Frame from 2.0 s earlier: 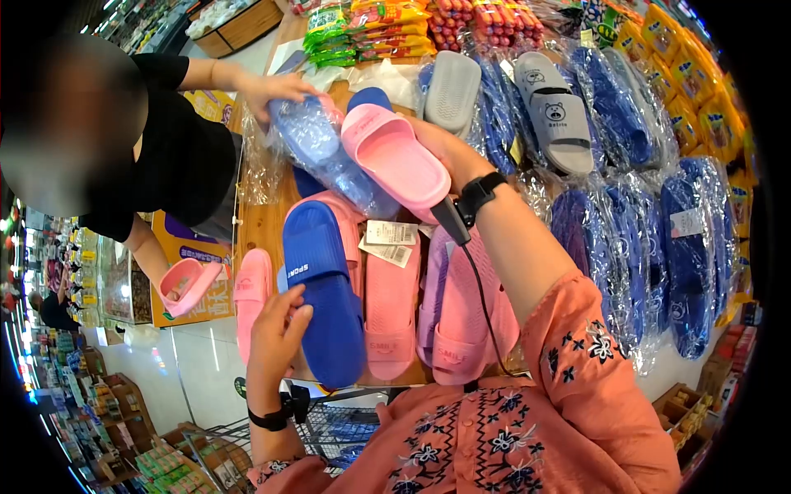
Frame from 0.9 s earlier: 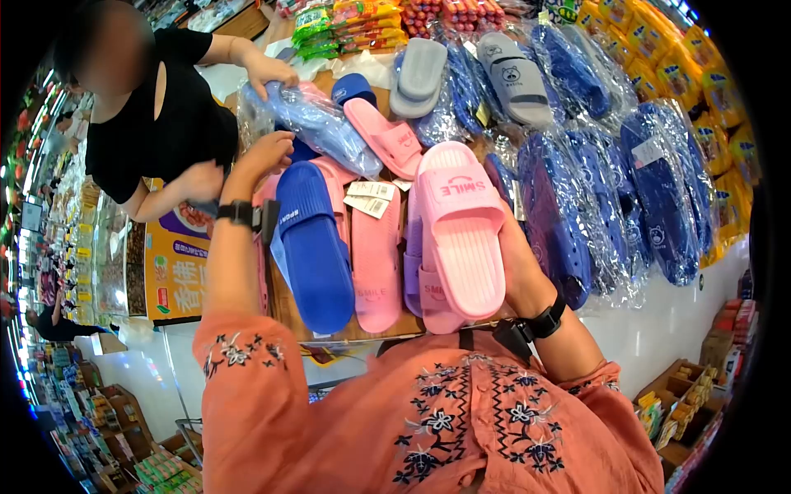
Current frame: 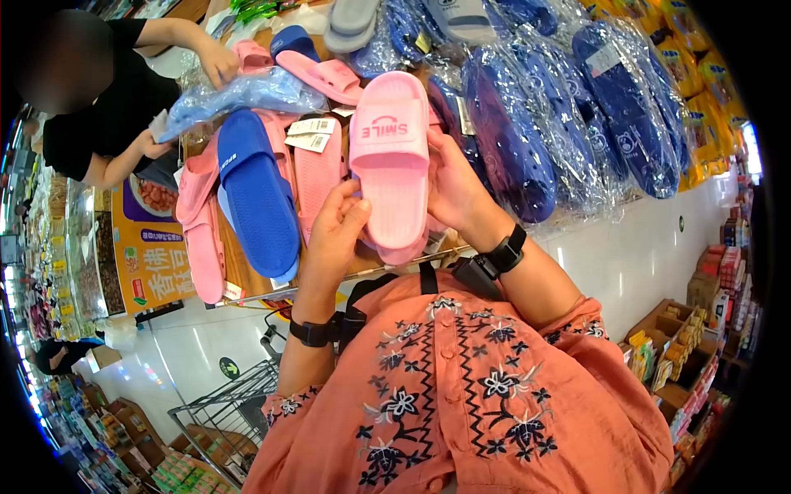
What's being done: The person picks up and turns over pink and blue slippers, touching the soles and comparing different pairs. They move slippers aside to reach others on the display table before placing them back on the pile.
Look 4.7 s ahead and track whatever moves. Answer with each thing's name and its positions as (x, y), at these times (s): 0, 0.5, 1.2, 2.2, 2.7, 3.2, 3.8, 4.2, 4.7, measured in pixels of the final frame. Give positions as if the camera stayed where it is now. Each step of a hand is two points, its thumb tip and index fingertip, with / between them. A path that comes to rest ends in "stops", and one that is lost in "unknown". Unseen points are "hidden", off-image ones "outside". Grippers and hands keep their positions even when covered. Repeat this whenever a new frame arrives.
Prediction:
pink SMILE slipper: (393, 161) (492, 135) (511, 139) (468, 144) (436, 153) (429, 161) (433, 159) (469, 118) (462, 113)
pink SMILE slipper: (320, 77) (320, 77) (320, 77) (301, 66) (258, 167) (261, 175) stops
left hand: (364, 199)/(368, 182) (361, 188)/(343, 171) (368, 154)/(346, 138) (307, 75)/(290, 77) (221, 170)/(256, 127) (214, 181)/(251, 134) (224, 184)/(255, 147) (228, 191)/(248, 161) (231, 186)/(251, 160)
right hand: (430, 126)/(389, 128) (543, 103)/(492, 92) (561, 115)/(500, 108) (509, 111)/(449, 111) (471, 111)/(413, 119) (463, 131)/(424, 128) (455, 118)/(402, 124) (451, 127)/(405, 137) (447, 122)/(395, 131)

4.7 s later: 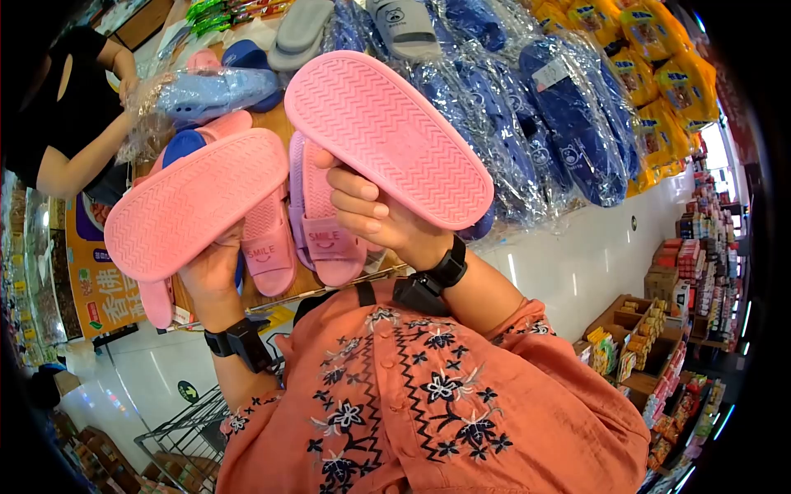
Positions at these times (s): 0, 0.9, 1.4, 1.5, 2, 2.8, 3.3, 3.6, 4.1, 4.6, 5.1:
pink SMILE slipper: (389, 138) (366, 147) (362, 157) (363, 154) (333, 184) (361, 217) (356, 203) (346, 177) (338, 211) (327, 251) (336, 241)
pink SMILE slipper: (198, 203) (189, 214) (197, 219) (202, 217) (197, 264) (248, 327) (333, 311) (365, 306) (285, 405) (312, 360) (318, 334)
left hand: (171, 214)/(191, 186) (152, 218)/(176, 174) (227, 237)/(204, 196) (232, 238)/(210, 200) (167, 279)/(168, 239) (199, 357)/(203, 313) (299, 332)/(300, 302) (320, 328)/(330, 307) (259, 412)/(270, 410) (281, 370)/(297, 360) (256, 412)/(257, 364)
right hand: (374, 148)/(321, 160) (369, 151)/(312, 170) (370, 160)/(313, 179) (370, 161)/(313, 180) (359, 134)/(325, 135) (389, 175)/(346, 165) (381, 185)/(335, 183) (367, 189)/(325, 187) (389, 166)/(352, 157) (362, 233)/(317, 234) (363, 221)/(320, 226)

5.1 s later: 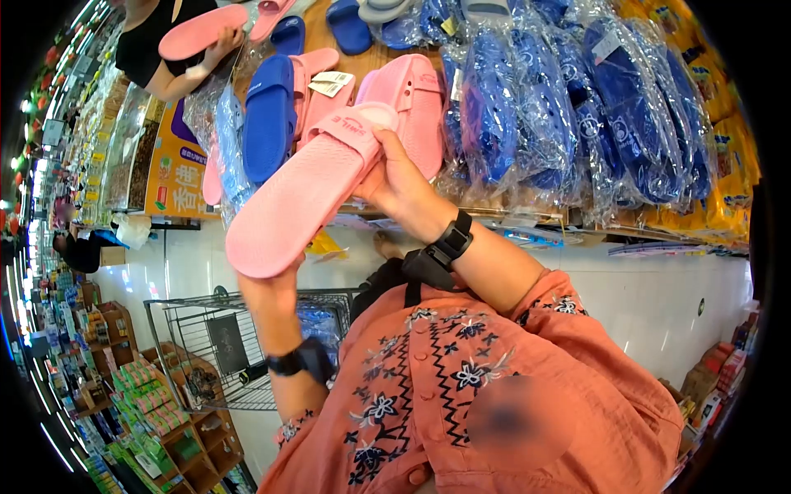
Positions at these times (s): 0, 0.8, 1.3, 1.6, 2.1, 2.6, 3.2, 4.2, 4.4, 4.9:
pink SMILE slipper: (350, 133) (352, 124) (367, 122) (372, 96) (445, 94) (441, 107) (441, 105) (435, 115) stops
pink SMILE slipper: (300, 198) (325, 184) (349, 177) (363, 161) (436, 84) (432, 98) stops
nested pair of pink SMILE slippers: (345, 130) (345, 130) (345, 130) (345, 130) (345, 130) (384, 124) (307, 126) (326, 151) (325, 153) (322, 159)
left hand: (225, 251)/(252, 219) (267, 230)/(270, 215) (323, 216)/(320, 200) (355, 179)/(346, 154) (447, 143)/(432, 113) (390, 156)/(355, 125) (278, 153)/(300, 137) (272, 206)/(328, 166) (271, 207)/(328, 168) (267, 211)/(322, 171)
right hand: (378, 123)/(345, 124) (390, 104)/(346, 109) (401, 105)/(359, 108) (412, 96)/(391, 91) (436, 119)/(445, 98) (421, 124)/(431, 106) (409, 135)/(408, 119) (378, 135)/(369, 111) stops

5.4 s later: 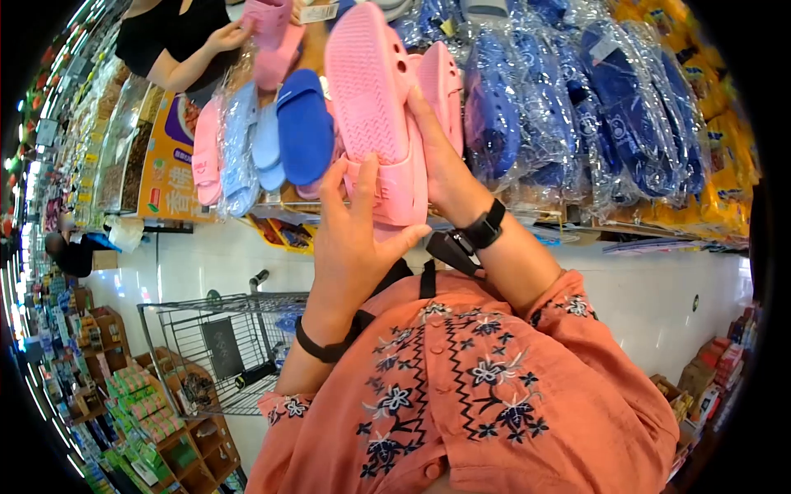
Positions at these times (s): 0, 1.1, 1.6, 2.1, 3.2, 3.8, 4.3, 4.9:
nested pair of pink SMILE slippers: (377, 121) (359, 167) (323, 152) (315, 125) (305, 123) (324, 89) (390, 73) (399, 82)
left hand: (416, 226)/(374, 158) (286, 87)/(266, 78) (291, 77)/(296, 71) (300, 56)/(304, 52) (305, 69)/(305, 54) (267, 89)/(259, 75) (390, 94)/(377, 78) (358, 112)/(347, 101)
right hand: (415, 87)/(355, 96) (380, 128)/(330, 143) (363, 103)/(304, 128) (369, 87)/(308, 113) (356, 85)/(311, 102) (325, 69)/(320, 68) (401, 58)/(412, 54) (389, 108)/(387, 95)

